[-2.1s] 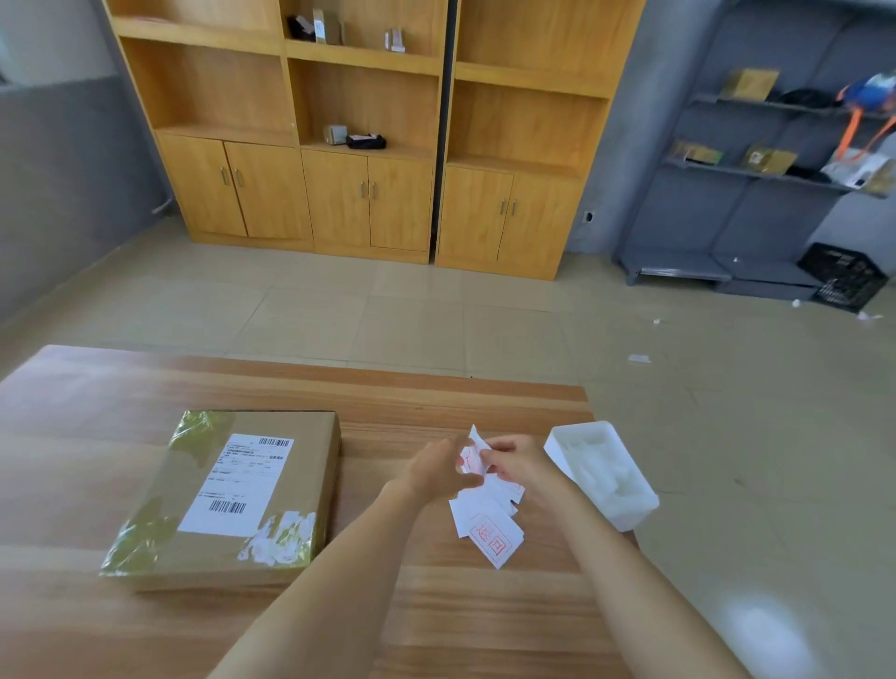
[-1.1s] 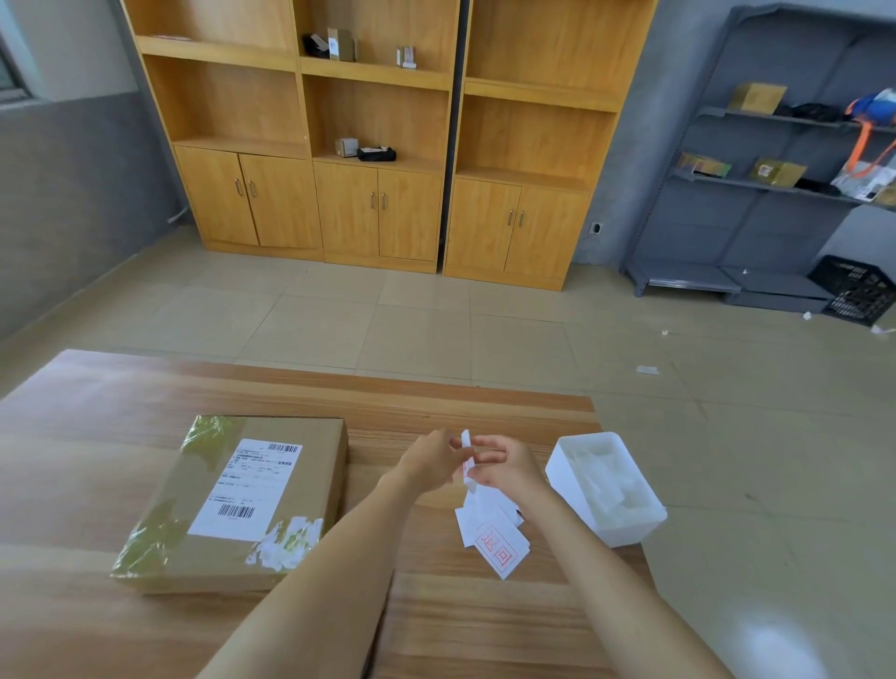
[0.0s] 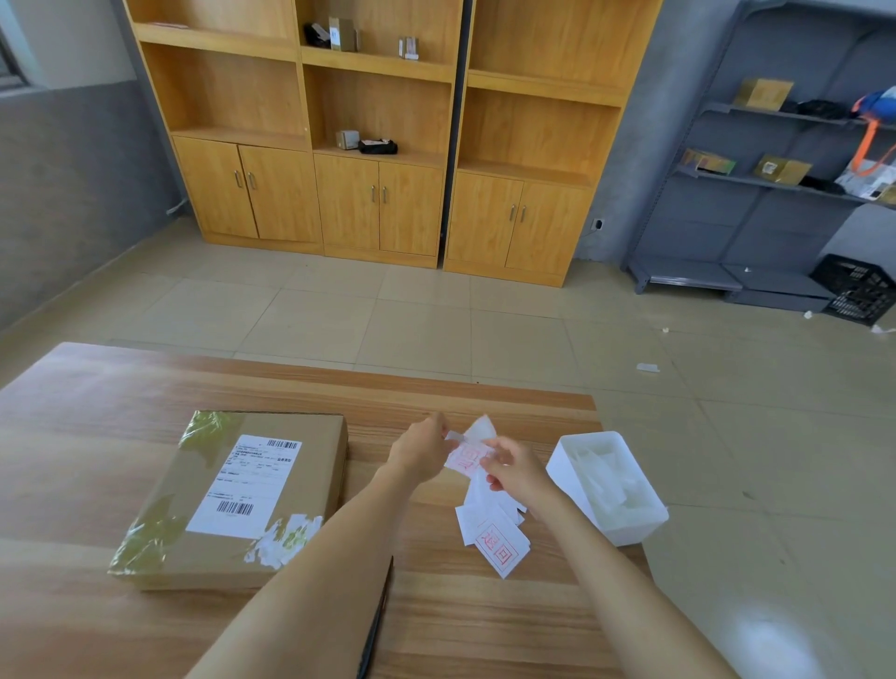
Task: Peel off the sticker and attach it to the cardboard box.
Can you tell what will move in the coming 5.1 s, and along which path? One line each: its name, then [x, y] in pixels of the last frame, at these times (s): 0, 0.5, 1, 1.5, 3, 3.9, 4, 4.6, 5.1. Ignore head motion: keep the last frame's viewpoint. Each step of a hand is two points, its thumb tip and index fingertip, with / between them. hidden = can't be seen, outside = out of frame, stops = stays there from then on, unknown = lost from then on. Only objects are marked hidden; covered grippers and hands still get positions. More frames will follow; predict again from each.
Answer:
white sticker with red characters: [470, 451] [466, 445] [469, 460] [484, 460] [483, 458] [477, 442] [476, 442] [465, 428] [459, 426]
translucent sticker backing paper: hidden hidden hidden hidden hidden [490, 459] [490, 458] [497, 438] [508, 425]
left hand: [451, 437]/[443, 428] [467, 440]/[448, 418] [479, 440]/[460, 443] [479, 441]/[469, 454] [470, 440]/[470, 455] [455, 437]/[454, 452] [452, 437]/[453, 453] [433, 428]/[434, 442] [425, 421]/[427, 432]
right hand: [483, 459]/[477, 443] [486, 455]/[476, 457] [480, 452]/[471, 453] [477, 457]/[472, 456] [479, 448]/[476, 453] [497, 446]/[497, 452] [499, 447]/[499, 451] [516, 441]/[515, 447] [535, 435]/[533, 440]

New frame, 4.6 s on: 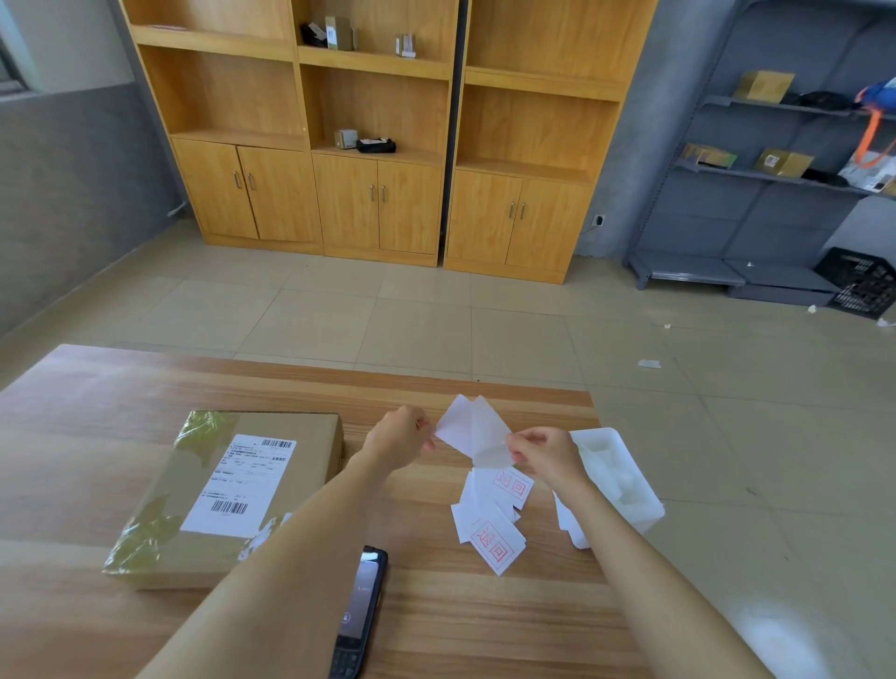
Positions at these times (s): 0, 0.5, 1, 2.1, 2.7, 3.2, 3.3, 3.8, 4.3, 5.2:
white sticker with red characters: [458, 426] [452, 423] [442, 414] [468, 433] [517, 440] [454, 453] [429, 452] [296, 477] [277, 517] [279, 534]
translucent sticker backing paper: [490, 435] [502, 422] [519, 418] [619, 475] stops
left hand: [426, 426]/[427, 439] [418, 419]/[420, 430] [404, 415]/[409, 424] [450, 431]/[456, 441] [498, 441]/[494, 450] [443, 449]/[430, 461] [406, 457]/[398, 461] [275, 488]/[269, 485] [248, 518]/[246, 509] [253, 530]/[245, 514]
right hand: [509, 438]/[507, 444] [528, 432]/[526, 437] [548, 428]/[547, 435] [641, 482]/[648, 477] [513, 438]/[511, 444] [462, 452]/[462, 455] [438, 453]/[438, 454] [307, 480]/[311, 481] [297, 518]/[299, 529] [299, 532]/[307, 540]

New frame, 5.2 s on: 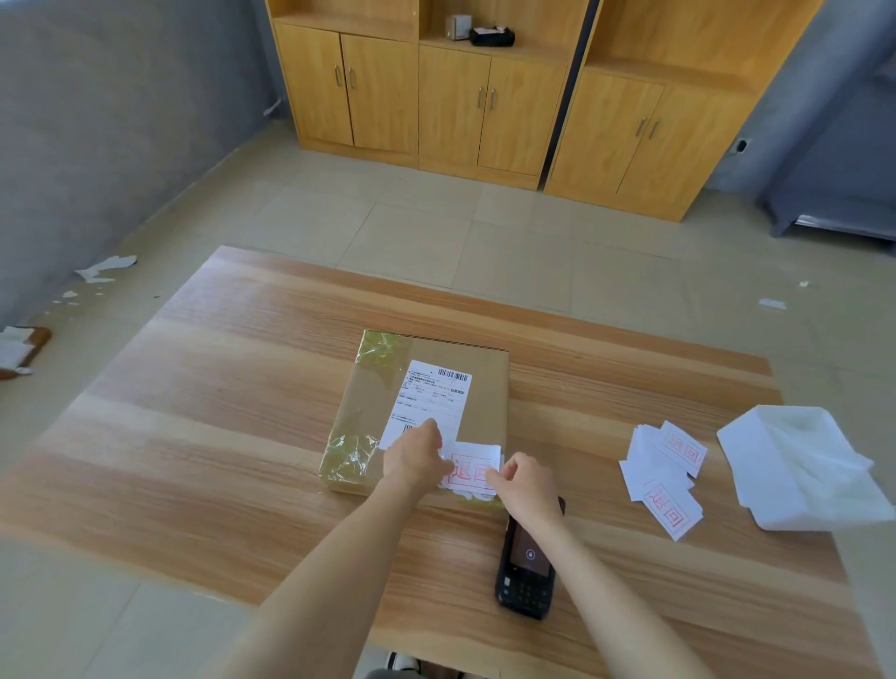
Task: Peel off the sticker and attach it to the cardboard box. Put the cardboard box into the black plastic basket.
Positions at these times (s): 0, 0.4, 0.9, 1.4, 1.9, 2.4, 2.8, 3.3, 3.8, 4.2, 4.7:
cardboard box: [419, 413] [419, 413] [419, 413] [419, 413] [419, 413] [427, 415] [426, 415] [379, 407] [209, 445] outside outside
white sticker with red characters: [472, 468] [471, 467] [461, 472] [464, 468] [471, 468] [470, 468] [470, 467] [441, 447] [309, 458] [123, 537] outside
left hand: [446, 459]/[434, 443] [444, 451]/[431, 431] [453, 467]/[466, 423] [452, 481]/[454, 435] [413, 474]/[412, 433] [370, 441]/[340, 421] [370, 442]/[346, 419] [329, 448]/[295, 434] [154, 537]/[87, 529] outside outside
right hand: [490, 469]/[503, 480] [490, 460]/[509, 453] [465, 469]/[473, 426] [457, 485]/[470, 442] [485, 491]/[515, 450] [459, 460]/[511, 420] [461, 451]/[509, 419] [437, 438]/[466, 389] [296, 454]/[315, 379] [100, 540]/[111, 452] outside

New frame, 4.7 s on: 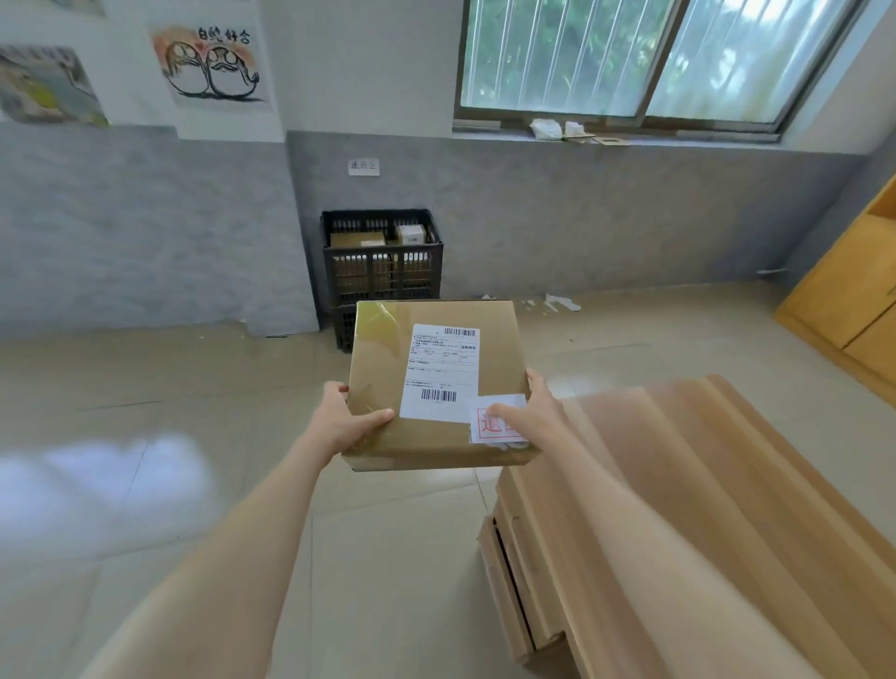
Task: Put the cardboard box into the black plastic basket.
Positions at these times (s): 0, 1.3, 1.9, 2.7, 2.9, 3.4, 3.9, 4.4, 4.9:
cardboard box: [438, 381] [377, 223] [358, 186] [359, 171] [364, 170] [358, 173] [354, 187] [359, 205] [358, 220]
white sticker with red characters: [498, 419] [418, 248] [392, 205] [388, 187] [391, 185] [383, 187] [377, 199] [380, 218] [379, 233]
left hand: [394, 410]/[352, 387] [351, 244]/[318, 235] [336, 200]/[311, 194] [342, 182]/[320, 180] [348, 181]/[325, 180] [343, 184]/[323, 182] [339, 198]/[322, 196] [344, 217]/[328, 216] [345, 231]/[330, 229]
right hand: [493, 408]/[519, 370] [412, 244]/[432, 227] [388, 202]/[408, 189] [383, 185]/[398, 176] [386, 182]/[399, 174] [379, 185]/[393, 177] [373, 197]/[388, 190] [376, 214]/[391, 209] [375, 231]/[390, 226]

